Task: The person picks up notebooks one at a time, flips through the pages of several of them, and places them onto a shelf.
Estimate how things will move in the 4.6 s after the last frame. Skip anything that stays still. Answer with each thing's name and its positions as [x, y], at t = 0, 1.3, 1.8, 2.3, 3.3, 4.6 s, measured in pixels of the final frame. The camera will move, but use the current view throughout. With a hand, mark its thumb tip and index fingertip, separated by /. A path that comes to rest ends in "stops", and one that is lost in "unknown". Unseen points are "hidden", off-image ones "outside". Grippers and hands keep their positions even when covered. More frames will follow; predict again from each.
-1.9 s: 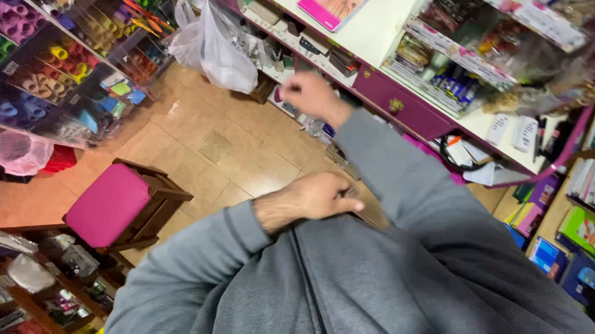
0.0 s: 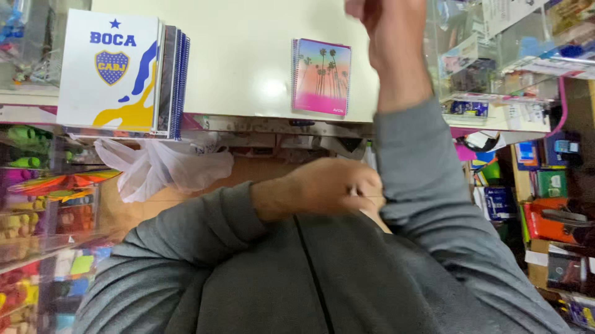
pink palm tree spiral notebook: [322, 78] [329, 79] [332, 90] [334, 112] [529, 290] outside
left hand: [374, 203]/[378, 187] [310, 91]/[308, 94] [315, 117]/[312, 114] [311, 122]/[308, 98] [515, 274]/[521, 271] outside

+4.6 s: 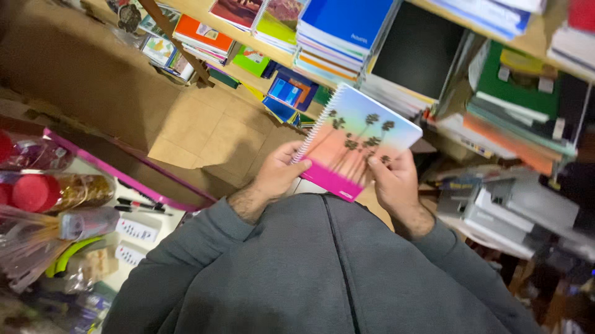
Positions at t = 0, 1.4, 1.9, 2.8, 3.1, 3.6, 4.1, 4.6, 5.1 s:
pink palm tree spiral notebook: [358, 142] [242, 0] [245, 6] [241, 3] [241, 3] [241, 3] [241, 3] hidden hidden
left hand: [310, 164]/[309, 145] outside outside [205, 28]/[205, 24] [225, 67]/[223, 61] [265, 168]/[260, 168] [249, 283]/[246, 276] outside outside
right hand: [369, 159]/[380, 148] [278, 28]/[273, 25] [274, 32]/[270, 28] [283, 39]/[279, 35] [282, 54]/[275, 49] [301, 121]/[291, 120] [262, 250]/[252, 252] outside outside

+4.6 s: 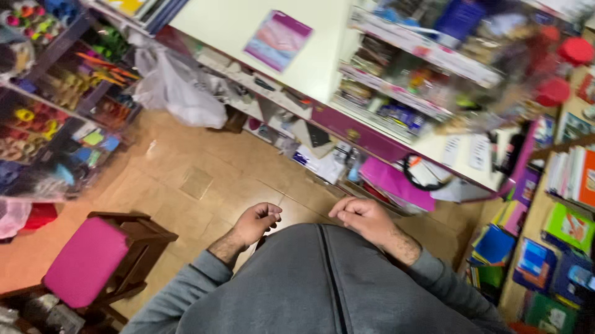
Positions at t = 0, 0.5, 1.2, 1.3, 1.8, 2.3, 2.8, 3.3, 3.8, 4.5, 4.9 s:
purple mountain spiral notebook: [278, 41] [278, 41] [278, 41] [278, 41] [275, 27] [256, 12] [262, 1] [245, 1] [266, 26] [247, 77] [266, 142]
left hand: [278, 216]/[281, 212] [232, 171]/[234, 166] [229, 69]/[233, 62] [232, 53]/[237, 39] [236, 52]/[249, 35] outside outside outside [253, 15]/[258, 11] [232, 35]/[256, 47] [249, 113]/[268, 104]
right hand: [339, 214]/[348, 225] [294, 126]/[290, 115] [279, 57]/[297, 49] [279, 54]/[299, 49] [260, 40]/[269, 41] [268, 5]/outside outside outside [260, 13]/[262, 11] [245, 92]/[243, 91] [256, 162]/[275, 156]

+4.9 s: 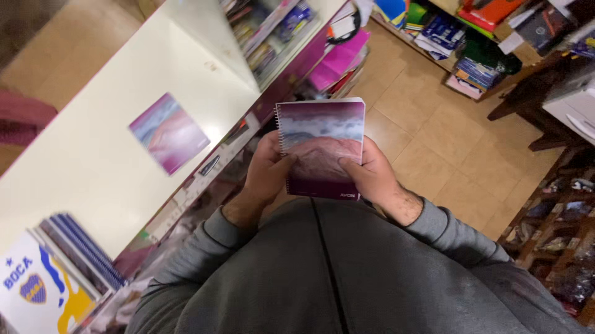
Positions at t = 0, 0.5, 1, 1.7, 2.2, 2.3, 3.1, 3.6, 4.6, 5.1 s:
purple mountain spiral notebook: [322, 149] [488, 104] [508, 57] outside outside outside outside outside outside outside
left hand: [298, 154]/[292, 132] [446, 127]/[449, 114] [494, 28]/outside outside outside outside outside outside outside outside
right hand: [348, 159]/[346, 137] [517, 114]/[522, 99] [536, 63]/[530, 64] outside outside outside outside outside outside outside

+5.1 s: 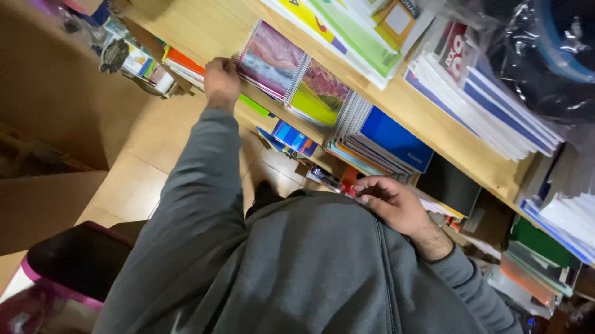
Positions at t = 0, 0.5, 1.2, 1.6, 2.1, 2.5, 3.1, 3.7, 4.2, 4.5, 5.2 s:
left hand: [229, 64]/[232, 64] [294, 154]/[295, 148] outside outside outside outside outside outside outside outside outside
right hand: [363, 200]/[356, 187] [379, 232]/[368, 219] outside outside outside outside outside outside outside outside outside

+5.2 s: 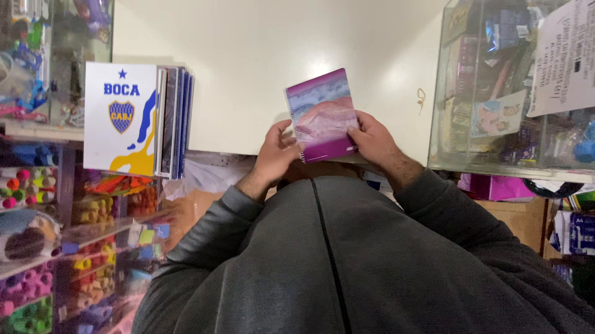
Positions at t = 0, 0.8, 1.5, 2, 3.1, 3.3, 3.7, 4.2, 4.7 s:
purple mountain spiral notebook: [323, 115] [331, 170] outside outside outside outside outside outside outside
left hand: [306, 149]/[289, 122] [307, 173]/[313, 163] outside outside outside outside outside outside outside
right hand: [351, 128]/[347, 113] [352, 213]/[361, 185] outside outside outside outside outside outside outside

